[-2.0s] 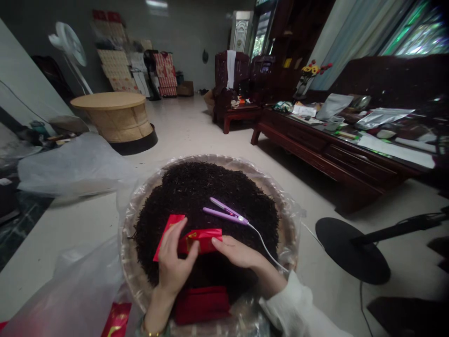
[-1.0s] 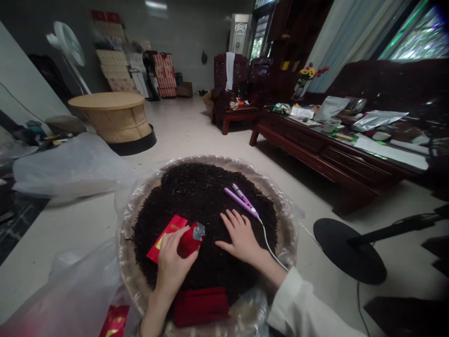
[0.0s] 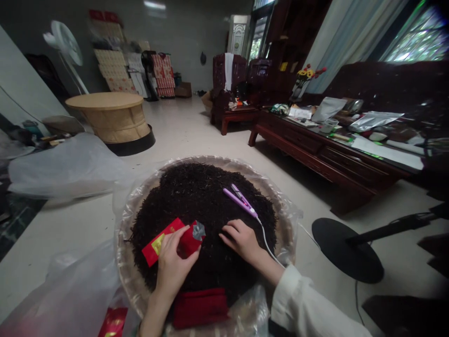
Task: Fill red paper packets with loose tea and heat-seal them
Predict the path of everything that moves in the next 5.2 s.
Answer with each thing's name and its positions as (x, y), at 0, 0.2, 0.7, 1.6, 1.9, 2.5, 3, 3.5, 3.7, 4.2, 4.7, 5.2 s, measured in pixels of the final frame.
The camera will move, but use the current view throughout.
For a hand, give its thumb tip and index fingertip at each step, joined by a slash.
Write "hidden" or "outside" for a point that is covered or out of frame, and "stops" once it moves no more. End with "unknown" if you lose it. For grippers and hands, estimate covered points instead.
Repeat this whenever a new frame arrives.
red packet with gold label: (191, 240) (194, 239) (203, 229) (198, 228) (196, 229) (200, 230) (204, 227) (202, 230) (199, 234) (207, 244) (205, 259) (207, 246)
left hand: (195, 244)/(189, 228) (197, 243)/(192, 227) (205, 234)/(200, 218) (202, 230)/(196, 216) (200, 231)/(193, 215) (204, 231)/(196, 216) (200, 236)/(196, 220) (201, 237)/(193, 219) (200, 238)/(190, 221) (211, 243)/(209, 231) (212, 240)/(213, 233) (216, 262)/(211, 244)
right hand: (221, 234)/(221, 233) (225, 217)/(225, 220) (226, 189)/(223, 194) (199, 208)/(192, 201) (203, 221)/(195, 206) (206, 220)/(199, 212) (212, 218)/(206, 204) (225, 204)/(216, 197) (227, 209)/(224, 197) (208, 227)/(214, 236) (205, 230)/(216, 240) (207, 226)/(217, 237)

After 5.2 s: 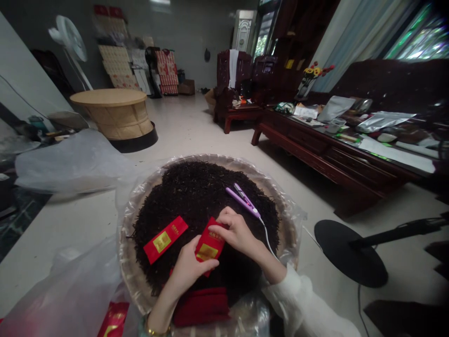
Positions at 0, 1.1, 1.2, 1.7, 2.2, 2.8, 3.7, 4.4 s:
red packet with gold label: (209, 245) (206, 260) (206, 261) (207, 259) (203, 258) (206, 265) (204, 265) (206, 258)
purple heat-sealing iron: (243, 200) (243, 200) (243, 200) (243, 200) (238, 195) (212, 236) (212, 235) (211, 229)
left hand: (217, 261)/(213, 243) (207, 236)/(212, 241) (206, 236)/(211, 243) (221, 253)/(215, 247) (216, 248)/(212, 243) (220, 255)/(215, 248) (203, 229)/(206, 229) (220, 247)/(214, 240)
right hand: (209, 225)/(219, 236) (203, 233)/(207, 239) (204, 232)/(207, 239) (205, 226)/(208, 229) (236, 201)/(239, 188) (211, 244)/(208, 241) (204, 238)/(199, 233) (209, 233)/(209, 236)

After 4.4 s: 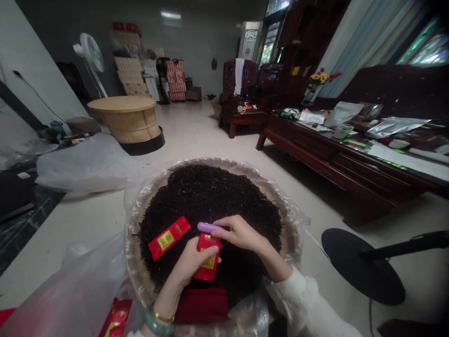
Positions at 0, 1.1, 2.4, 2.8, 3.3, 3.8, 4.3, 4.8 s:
red packet with gold label: (169, 238) (169, 238) (178, 230) (183, 236) (190, 239) (191, 230) (195, 241) (196, 246)
purple heat-sealing iron: (213, 228) (215, 231) (229, 219) stops
left hand: (221, 246)/(216, 241) (209, 229)/(211, 225) unknown
right hand: (211, 233)/(211, 236) (211, 233)/(206, 229) (183, 221)/(175, 211) (190, 232)/(185, 218) (195, 226)/(195, 229) (200, 232)/(195, 235) (196, 235)/(188, 242) (193, 241)/(183, 250)

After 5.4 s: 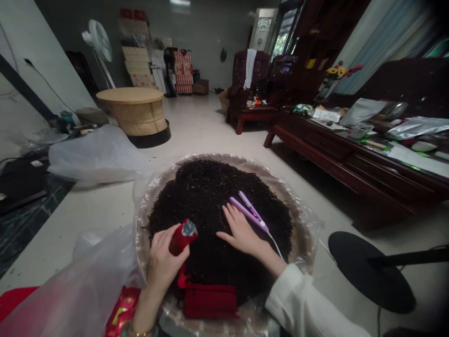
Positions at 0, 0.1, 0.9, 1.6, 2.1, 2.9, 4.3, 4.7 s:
red packet with gold label: (182, 238) (181, 237) (181, 232) (206, 227) (207, 227) (196, 225) (205, 223) (209, 234)
left hand: (182, 240)/(180, 226) (182, 239)/(179, 225) (183, 234)/(180, 219) (204, 231)/(204, 216) (207, 228)/(206, 214) (200, 225)/(194, 211) (208, 226)/(200, 212) (214, 242)/(211, 227)
right hand: (216, 233)/(220, 208) (210, 232)/(216, 205) (202, 243)/(201, 232) (241, 192)/(229, 197) (228, 196)/(203, 191) (215, 227)/(212, 209) (206, 224)/(202, 209) (219, 213)/(209, 206)

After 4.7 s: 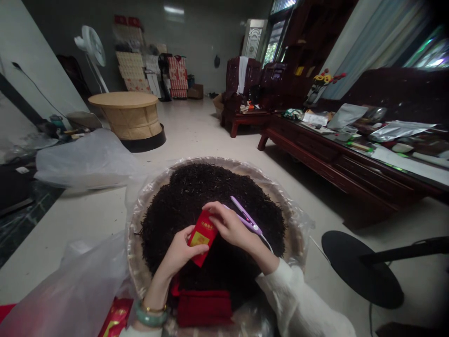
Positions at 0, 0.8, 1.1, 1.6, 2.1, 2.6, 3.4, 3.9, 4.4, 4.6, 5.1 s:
red packet with gold label: (203, 238) (200, 236) (200, 232) (207, 245) (205, 243) (212, 243) (192, 236) (189, 234) (192, 238) (191, 244) (182, 248)
left hand: (208, 245)/(205, 231) (209, 239)/(203, 228) (208, 238)/(204, 229) (207, 235)/(207, 237) (217, 249)/(213, 242) (207, 243)/(213, 238) (192, 242)/(189, 225) (190, 238)/(185, 219) (193, 242)/(185, 222) (193, 248)/(186, 227) (184, 250)/(168, 227)
right hand: (213, 216)/(203, 210) (209, 218)/(205, 214) (204, 229)/(201, 232) (200, 225)/(208, 226) (202, 224)/(204, 219) (202, 256)/(215, 257) (208, 215)/(196, 218) (199, 225)/(198, 222) (191, 236)/(195, 242) (191, 249)/(192, 251) (203, 231)/(192, 218)

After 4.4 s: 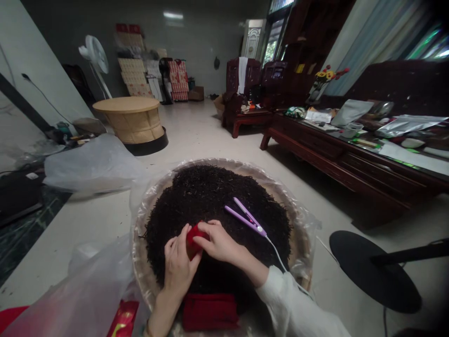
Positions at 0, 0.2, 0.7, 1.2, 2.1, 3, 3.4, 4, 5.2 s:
red packet with gold label: (196, 241) (195, 247) (186, 251) (186, 248) (191, 247) (194, 249) (193, 249) (190, 248) (223, 264)
left hand: (196, 245)/(189, 225) (197, 251)/(189, 230) (188, 253)/(172, 230) (189, 252)/(171, 227) (197, 246)/(177, 224) (199, 250)/(186, 225) (200, 249)/(181, 225) (202, 248)/(181, 225) (190, 258)/(189, 236)
right hand: (195, 239)/(198, 245) (194, 252)/(196, 254) (207, 234)/(195, 220) (211, 232)/(202, 227) (196, 245)/(191, 228) (210, 236)/(202, 234) (205, 237)/(197, 233) (191, 254)/(188, 234) (214, 214)/(233, 225)

